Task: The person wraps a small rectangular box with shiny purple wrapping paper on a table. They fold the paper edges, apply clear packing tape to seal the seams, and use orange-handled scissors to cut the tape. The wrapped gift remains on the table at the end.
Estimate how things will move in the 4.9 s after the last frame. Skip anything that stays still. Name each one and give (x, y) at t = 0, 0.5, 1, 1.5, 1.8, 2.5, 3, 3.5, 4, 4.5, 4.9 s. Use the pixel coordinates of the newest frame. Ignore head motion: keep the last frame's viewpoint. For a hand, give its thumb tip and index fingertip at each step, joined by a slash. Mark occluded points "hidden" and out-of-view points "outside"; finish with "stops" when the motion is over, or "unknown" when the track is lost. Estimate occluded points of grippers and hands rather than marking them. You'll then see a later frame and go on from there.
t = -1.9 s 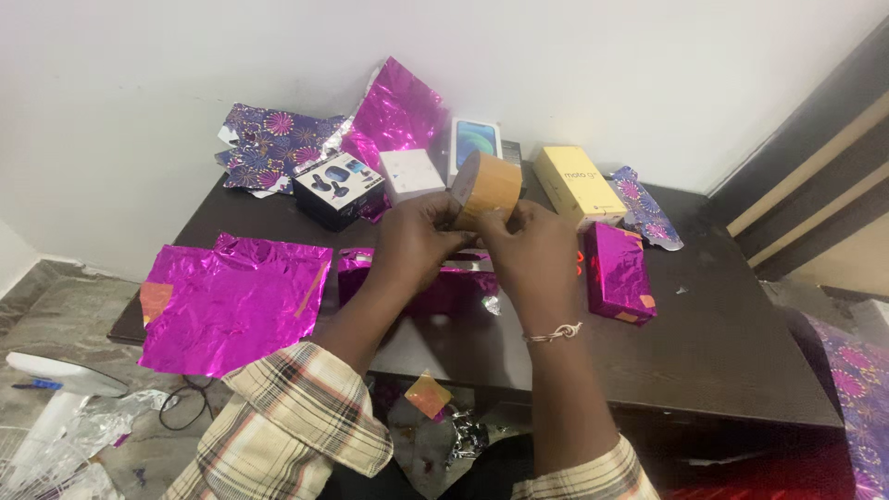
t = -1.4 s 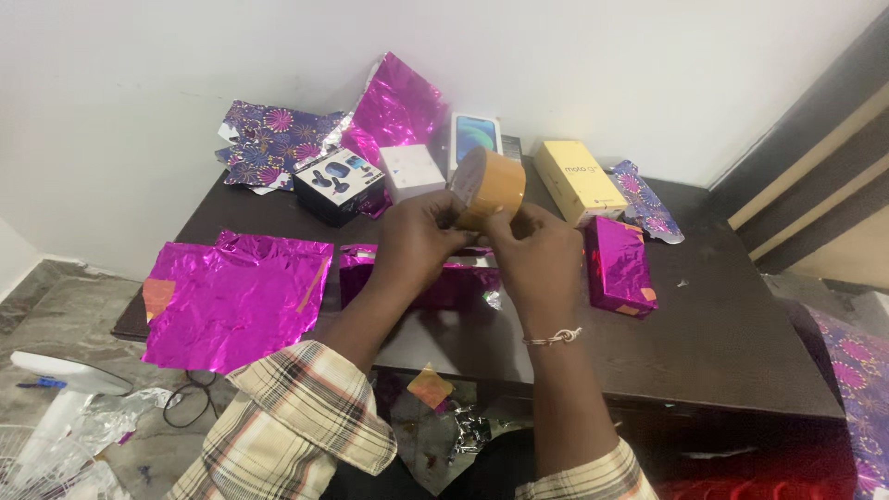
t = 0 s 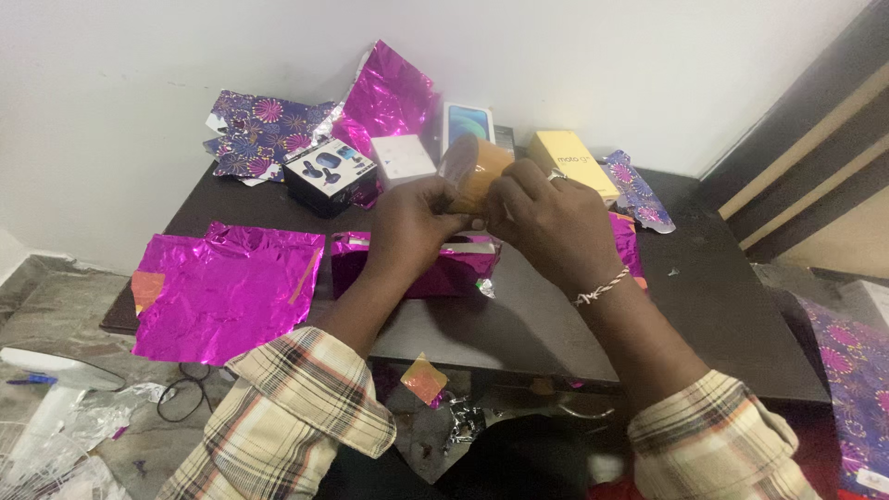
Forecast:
brown packing tape roll: (474, 174) (475, 177) (475, 172) (481, 177) (478, 174) (464, 209) (460, 205) (460, 200) (467, 200) (459, 210) (459, 208)
left hand: (476, 223)/(459, 207) (472, 218)/(462, 198) (478, 212)/(463, 197) (480, 216)/(457, 180) (493, 221)/(459, 148) (463, 223)/(466, 170) (470, 208)/(460, 190) (471, 209)/(454, 188) (459, 208)/(451, 190) (469, 198)/(460, 195) (468, 195)/(456, 189)
right hand: (488, 211)/(503, 197) (490, 222)/(503, 187) (483, 204)/(496, 197) (493, 206)/(506, 192) (512, 160)/(517, 114) (483, 189)/(473, 137) (483, 184)/(484, 124) (564, 233)/(561, 223) (553, 255)/(552, 245) (562, 238)/(559, 236) (578, 238)/(579, 240)

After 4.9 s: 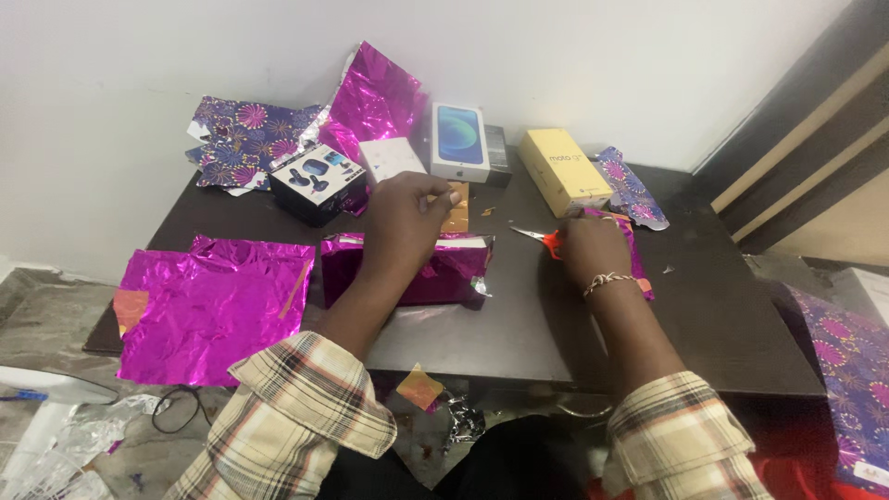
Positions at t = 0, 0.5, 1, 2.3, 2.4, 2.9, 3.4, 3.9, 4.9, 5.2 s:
brown packing tape roll: (449, 210) (449, 209) (450, 211) (455, 212) (456, 213) (456, 211) (454, 213) (453, 215) (482, 184) (501, 215)
orange-handled scissors: (546, 240) (523, 209) (510, 217) (529, 228) (529, 228) (513, 227) (511, 230) (511, 230) (511, 230) hidden
cut piece of brown tape: hidden hidden hidden hidden hidden hidden (459, 195) (461, 194) (524, 140) (523, 150)
left hand: (457, 197)/(445, 191) (458, 197)/(449, 192) (458, 200)/(451, 195) (463, 200)/(454, 198) (464, 202)/(454, 197) (460, 214)/(455, 197) (456, 217)/(458, 194) (456, 222)/(453, 189) (450, 198)/(428, 161) (434, 169)/(435, 176)
right hand: (570, 236)/(571, 238) (531, 220)/(540, 223) (525, 246)/(531, 214) (545, 236)/(548, 228) (550, 233)/(551, 235) (539, 223)/(541, 227) (472, 198)/(465, 168) (470, 190)/(469, 149) (504, 174)/(570, 114) (507, 192)/(547, 120)

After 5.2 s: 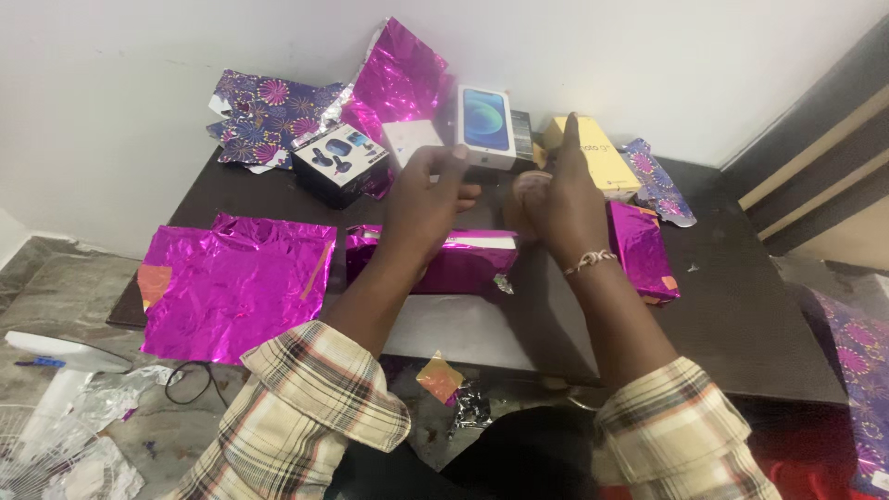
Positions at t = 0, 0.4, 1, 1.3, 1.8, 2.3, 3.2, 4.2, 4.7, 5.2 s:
cut piece of brown tape: (553, 137) (478, 158) (469, 165) (444, 145) (467, 200) (487, 195) (465, 226) (458, 236) stops
left hand: (462, 153)/(461, 161) (448, 143)/(466, 165) (437, 137)/(464, 158) (430, 164)/(429, 158) (449, 206)/(451, 200) (453, 236)/(450, 209) (434, 243)/(426, 233) stops
right hand: (533, 180)/(581, 107) (473, 250)/(538, 112) (476, 244)/(533, 121) (476, 236)/(534, 116) (463, 223)/(533, 122) (489, 202)/(516, 151) (474, 224)/(506, 161) (460, 245)/(500, 219) (475, 210)/(516, 182) (476, 218)/(509, 184)

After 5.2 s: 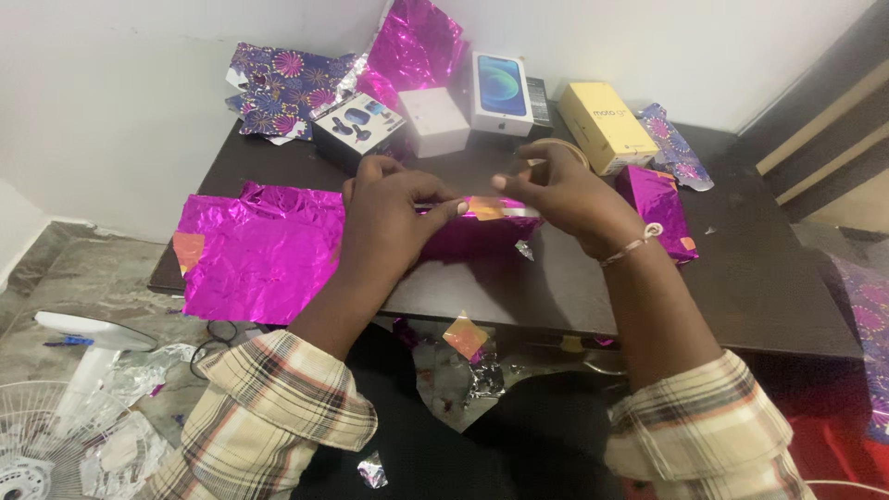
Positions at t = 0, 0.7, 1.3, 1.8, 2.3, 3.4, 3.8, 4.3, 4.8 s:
box partly wrapped in shiny purple paper: (453, 228) (451, 227) (454, 228) (448, 229) (460, 195) (464, 215) (460, 201) (451, 189) (453, 185)
cut piece of brown tape: (485, 208) (482, 205) (485, 207) (483, 208) (507, 186) hidden hidden hidden hidden
left hand: (460, 212)/(448, 200) (460, 210)/(448, 197) (460, 211)/(447, 199) (445, 195)/(441, 182) (399, 200)/(379, 165) (452, 231)/(438, 186) (442, 219)/(428, 174) (441, 204)/(424, 156) (448, 187)/(427, 155)
right hand: (497, 188)/(526, 156) (504, 212)/(524, 159) (517, 185)/(525, 156) (485, 237)/(486, 162) (501, 205)/(531, 151) (554, 169)/(541, 156) (509, 207)/(510, 168) (502, 187)/(506, 177) (508, 162)/(517, 143)

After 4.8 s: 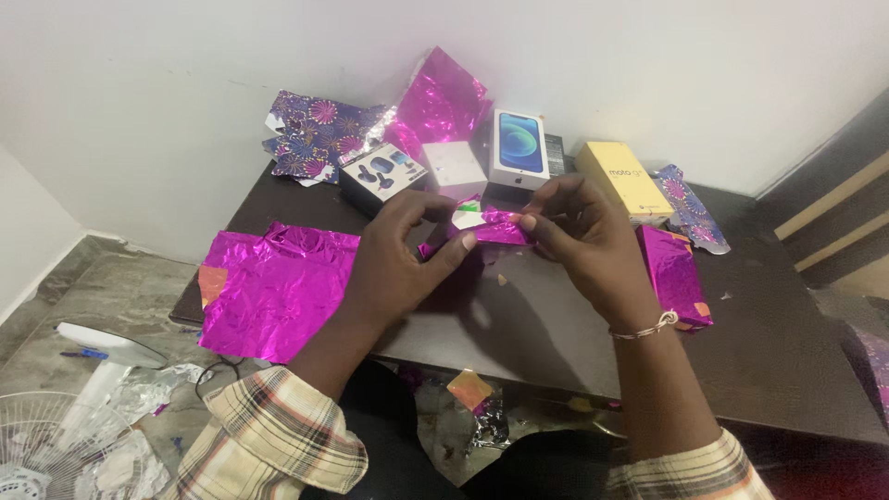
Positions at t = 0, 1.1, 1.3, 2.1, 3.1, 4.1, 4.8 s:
box partly wrapped in shiny purple paper: (475, 239) (470, 229) (470, 228) (470, 229) (500, 232) (499, 238) (505, 240)
left hand: (469, 240)/(452, 208) (456, 211)/(448, 197) (457, 198)/(448, 193) (465, 211)/(443, 168) (500, 217)/(477, 171) (498, 199)/(487, 179) (538, 215)/(487, 173)
right hand: (528, 218)/(538, 201) (521, 198)/(534, 180) (518, 196)/(528, 178) (517, 194)/(527, 177) (609, 172)/(608, 169) (571, 201)/(553, 181) (562, 189)/(553, 194)

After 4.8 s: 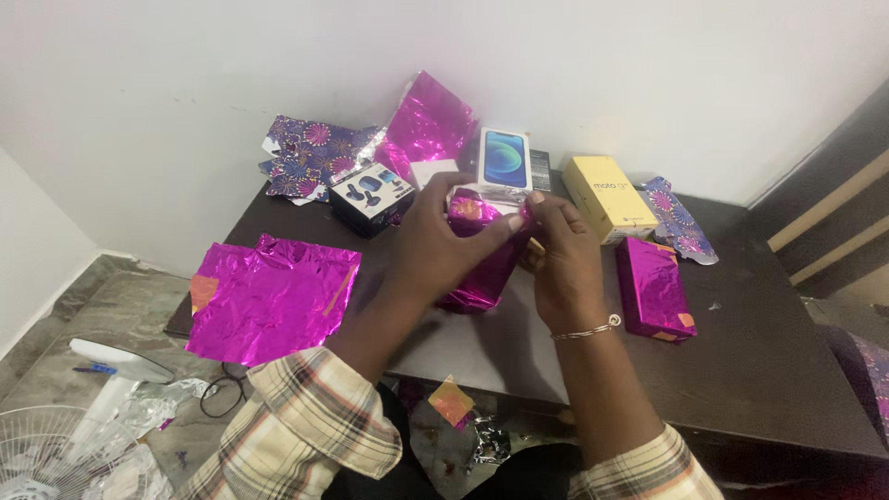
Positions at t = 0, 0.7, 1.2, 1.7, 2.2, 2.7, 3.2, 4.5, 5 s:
left hand: (514, 227)/(467, 187) (509, 217)/(469, 184) (510, 217)/(472, 185) (510, 217)/(469, 180) (512, 217)/(472, 183) (510, 220)/(472, 183) (518, 211)/(476, 186) (514, 227)/(503, 218) (523, 221)/(513, 177)
right hand: (540, 201)/(532, 206) (529, 219)/(535, 191) (531, 218)/(548, 185) (543, 210)/(540, 205) (547, 221)/(542, 208) (547, 230)/(550, 211) (531, 239)/(541, 223) (546, 240)/(530, 230) (522, 237)/(524, 224)

